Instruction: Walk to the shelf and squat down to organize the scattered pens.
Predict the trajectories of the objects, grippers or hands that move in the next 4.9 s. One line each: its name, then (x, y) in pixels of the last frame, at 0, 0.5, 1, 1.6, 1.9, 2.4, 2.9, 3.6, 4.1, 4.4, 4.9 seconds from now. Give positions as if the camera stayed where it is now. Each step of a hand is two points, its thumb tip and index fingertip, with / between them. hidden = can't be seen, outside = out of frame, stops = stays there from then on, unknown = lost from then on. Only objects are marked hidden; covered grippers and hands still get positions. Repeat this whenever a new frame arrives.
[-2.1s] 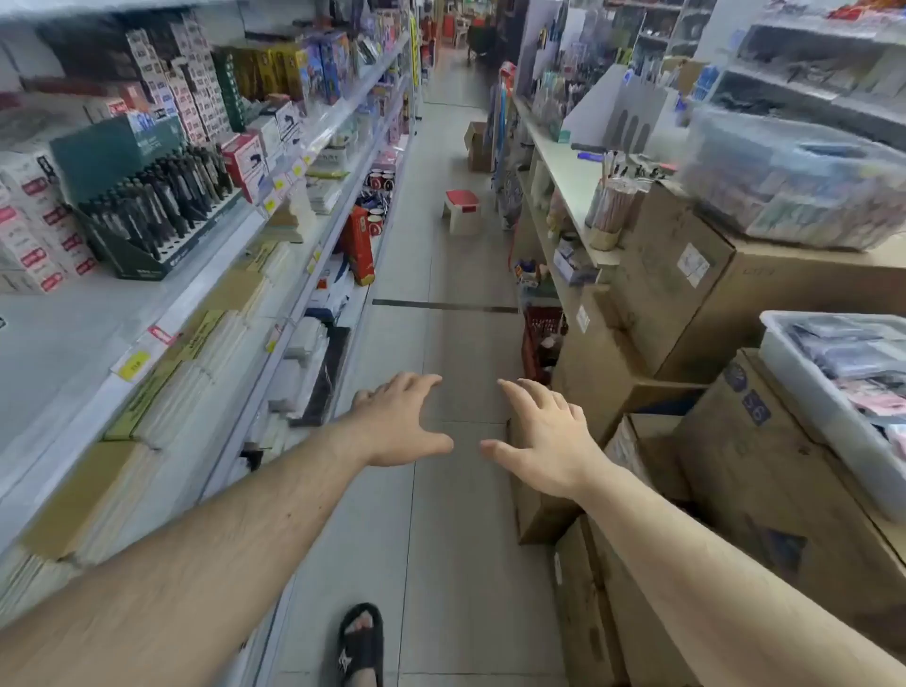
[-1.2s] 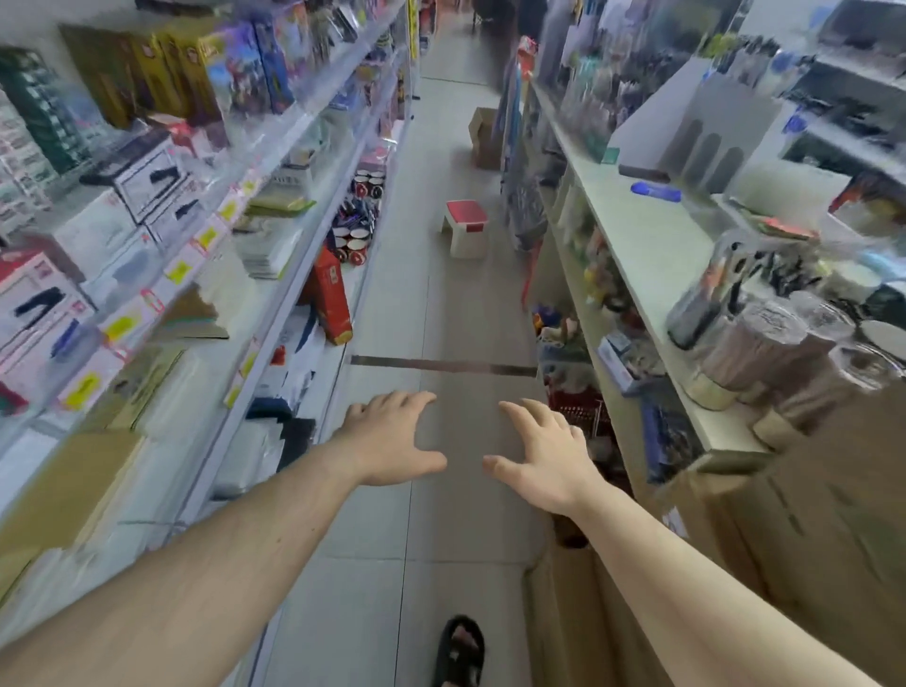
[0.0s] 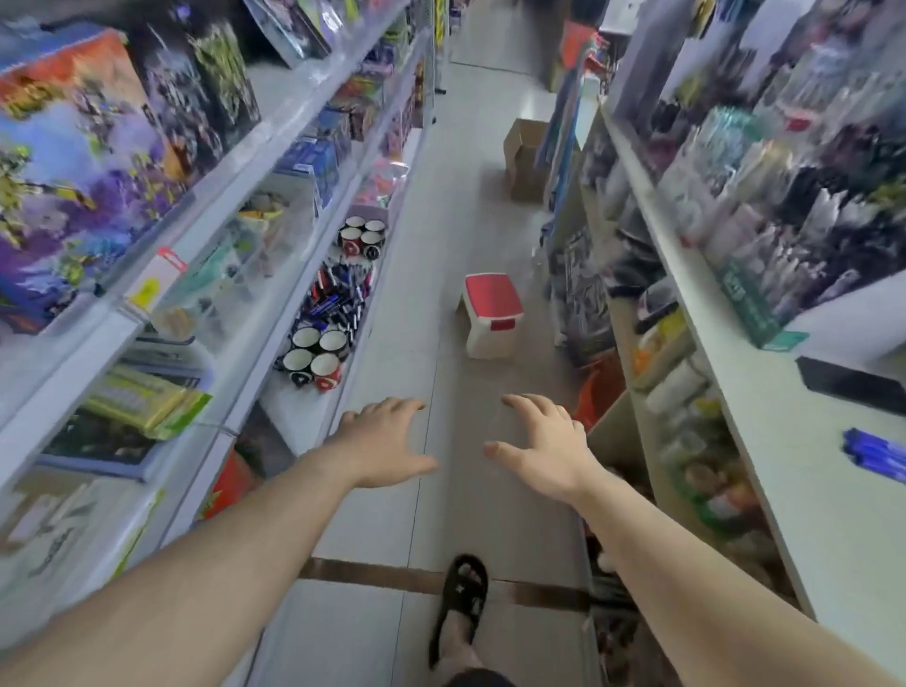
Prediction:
left hand: (438, 457)/(424, 396) (450, 275)/(433, 249) (406, 195)/(389, 182) (377, 171)/(351, 172) (380, 174)/(355, 173) (390, 209)/(366, 212) (369, 275)/(348, 275) (381, 262)/(360, 257) (362, 279)/(341, 280) (356, 297)/(332, 296) (348, 293)/(318, 304)
right hand: (485, 441)/(502, 394) (484, 253)/(485, 240) (428, 171)/(425, 171) (384, 150)/(366, 158) (396, 163)/(372, 158) (398, 200)/(374, 201) (372, 270)/(349, 269) (387, 250)/(365, 247) (367, 271)/(350, 268) (356, 290)/(336, 283) (359, 289)/(338, 275)

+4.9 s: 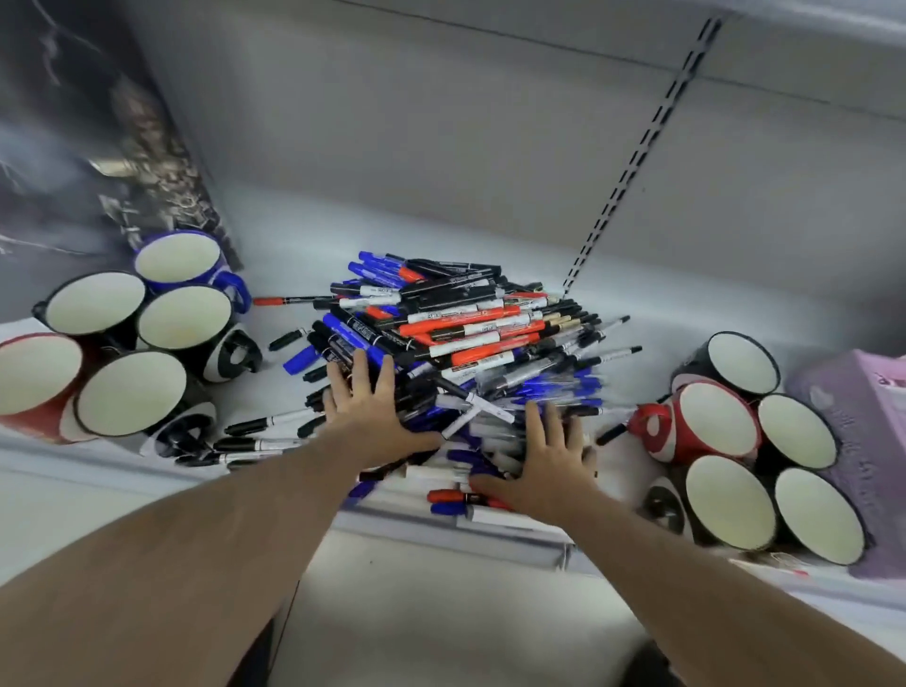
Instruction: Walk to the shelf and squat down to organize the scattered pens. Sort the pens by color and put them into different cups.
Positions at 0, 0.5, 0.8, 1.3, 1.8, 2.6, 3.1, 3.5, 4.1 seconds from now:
left hand: (445, 439)/(389, 353) (421, 468)/(401, 371) (431, 465)/(404, 379) (439, 448)/(422, 370) (415, 432)/(433, 377) (416, 482)/(422, 384) (423, 467)/(423, 380) (422, 465)/(423, 376) (411, 457)/(414, 377)
right hand: (470, 477)/(532, 401) (479, 492)/(501, 395) (477, 450)/(507, 390) (487, 477)/(506, 417) (490, 457)/(541, 384) (509, 504)/(528, 414) (500, 495)/(517, 415) (501, 491)/(509, 420) (511, 452)/(503, 414)

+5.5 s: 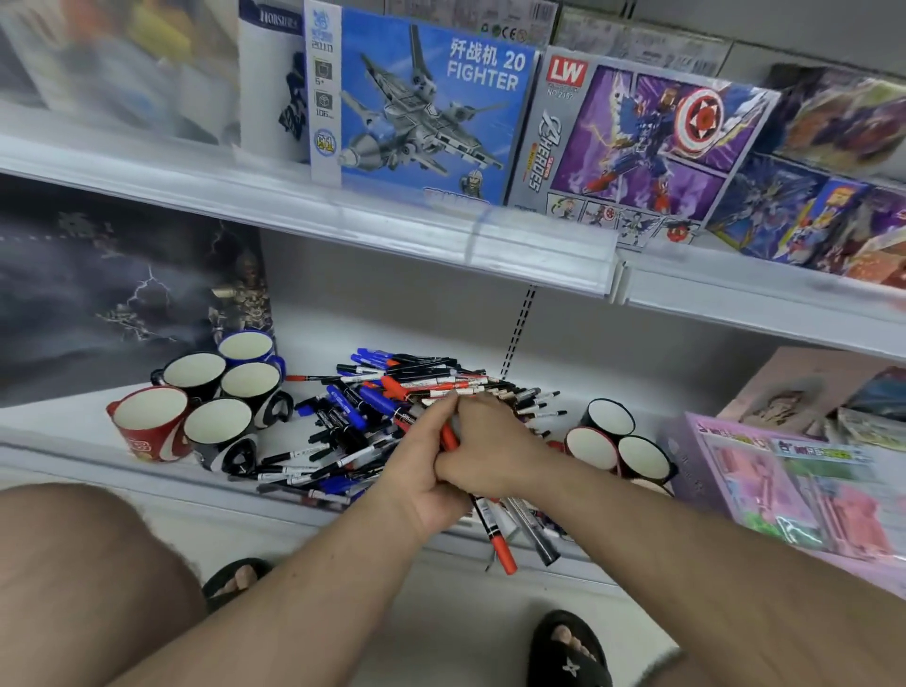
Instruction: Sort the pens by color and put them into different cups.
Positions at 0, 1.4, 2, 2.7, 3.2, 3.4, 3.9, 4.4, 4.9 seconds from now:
bunch of mixed pens: (456, 460) (470, 454) (497, 431) (499, 453) (519, 489) (517, 500) (530, 478) (543, 483) (536, 477)
grey translucent pen: (521, 516) (578, 461) (594, 535) (660, 487) (599, 447) (612, 477) (588, 435) (634, 469) (619, 480)
left hand: (465, 394)/(498, 400) (489, 413)/(477, 421) (506, 378)/(525, 412) (533, 475)/(530, 466) (550, 522)/(563, 496) (552, 532)/(557, 507) (576, 483)/(573, 476) (585, 504)/(589, 501) (591, 471)/(579, 481)
right hand: (443, 463)/(454, 447) (507, 395)/(526, 398) (502, 505)/(526, 495) (546, 420)/(562, 433) (547, 384)/(544, 396) (552, 410)/(548, 419) (525, 447)/(543, 426) (567, 414)/(574, 405) (557, 429)/(569, 412)

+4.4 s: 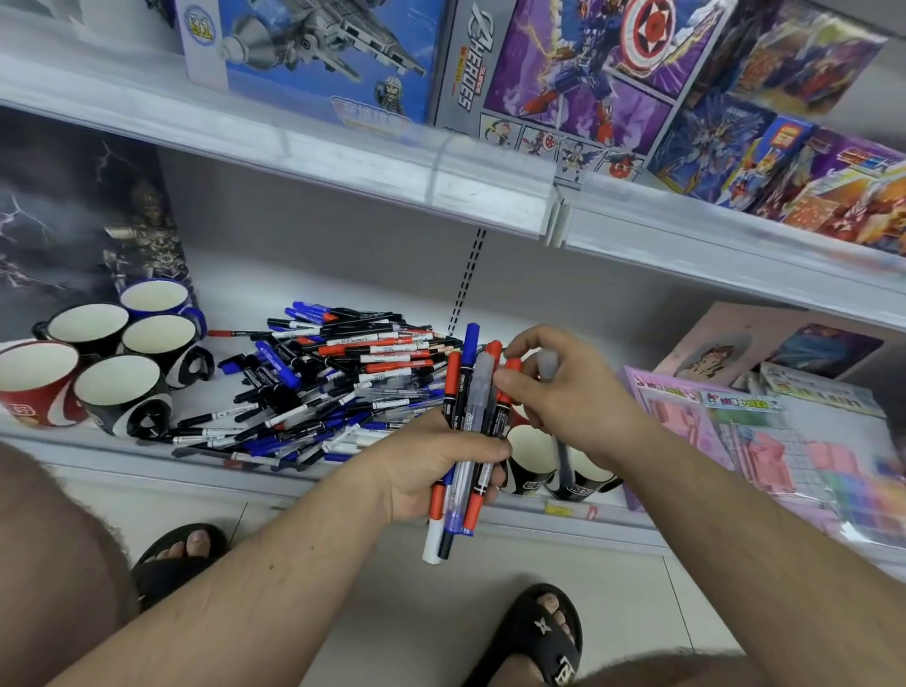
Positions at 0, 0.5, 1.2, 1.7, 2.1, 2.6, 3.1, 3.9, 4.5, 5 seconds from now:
bunch of mixed pens: (467, 439) (462, 433) (515, 440) (551, 455) (497, 435) (483, 432) (494, 439) (515, 457) (478, 447) (452, 426)
grey translucent pen: (556, 422) (543, 434) (558, 461) (602, 475) (645, 434) (602, 455) (600, 464) stops
pair of red-capped markers: hidden hidden hidden hidden hidden hidden hidden (652, 466) (619, 418) (561, 433)
left hand: (510, 459)/(513, 457) (517, 426)/(505, 436) (556, 474)/(557, 447) (593, 495)/(598, 471) (535, 436)/(534, 443) (518, 425)/(517, 429) (529, 435)/(528, 445) (554, 471)/(557, 461) (524, 452)/(523, 450) (489, 414)/(488, 415)
right hand: (495, 367)/(504, 356) (487, 383)/(500, 365) (565, 388)/(551, 394) (610, 409)/(609, 430) (685, 411)/(675, 423) (610, 453)/(605, 446) (605, 429)/(618, 416) (632, 359)/(604, 366) (647, 356)/(636, 385) (586, 406)/(587, 419)

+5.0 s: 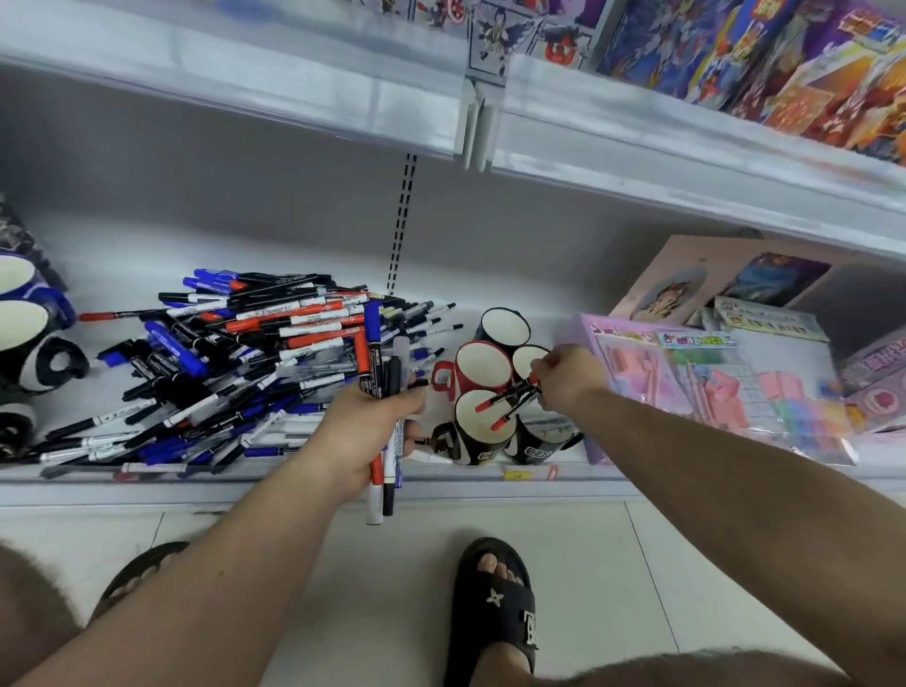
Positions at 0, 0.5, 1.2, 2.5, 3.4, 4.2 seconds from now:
bunch of mixed pens: (381, 411) (379, 416) (427, 429) (420, 434) (419, 448) (439, 428)
pair of red-capped markers: (512, 401) (483, 424) (497, 424) stops
clear pen with blue tip: hidden hidden (450, 450) (549, 425) (559, 421) (559, 421)
white pen: hidden hidden hidden (438, 457) (526, 345) (551, 384)
white marker with black caps: hidden hidden (421, 488) (423, 461) (423, 482) (445, 465)
left hand: (425, 392)/(424, 392) (421, 406)/(414, 398) (474, 458)/(486, 433) (456, 424)/(480, 412) (457, 422)/(482, 419) (470, 423)/(500, 402)
right hand: (539, 366)/(540, 381) (490, 412)/(498, 415) (432, 353)/(440, 374) (557, 419)/(553, 408) (582, 317)/(578, 317) (558, 378)/(555, 383)

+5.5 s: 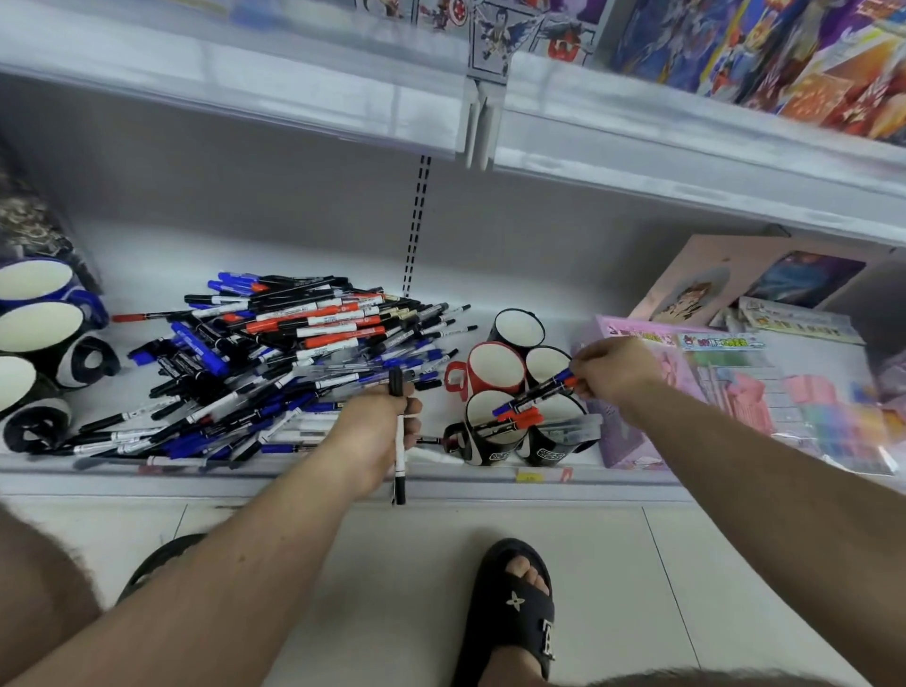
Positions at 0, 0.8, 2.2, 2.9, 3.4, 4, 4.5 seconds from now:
blue and red marker pair: (538, 392) hidden (501, 418) stops
white marker with black caps: (398, 436) (439, 416) hidden (506, 371) stops
handful of grey, black and blue pens: hidden hidden hidden hidden hidden (254, 337) (229, 302)
white-barrelled black marker: hidden hidden hidden hidden hidden (323, 408) (328, 360)
left hand: (398, 403)/(419, 394) (428, 419)/(456, 408) (326, 443)/(333, 413) (297, 424)/(263, 347) (287, 416)/(275, 367) (267, 356)/(268, 323) (233, 302)/(224, 297)
right hand: (576, 368)/(573, 371) (458, 361)/(461, 379) (429, 366)/(423, 365) (354, 460)/(347, 391) (336, 444)/(346, 393) (326, 406)/(329, 392) (276, 403)/(279, 402)

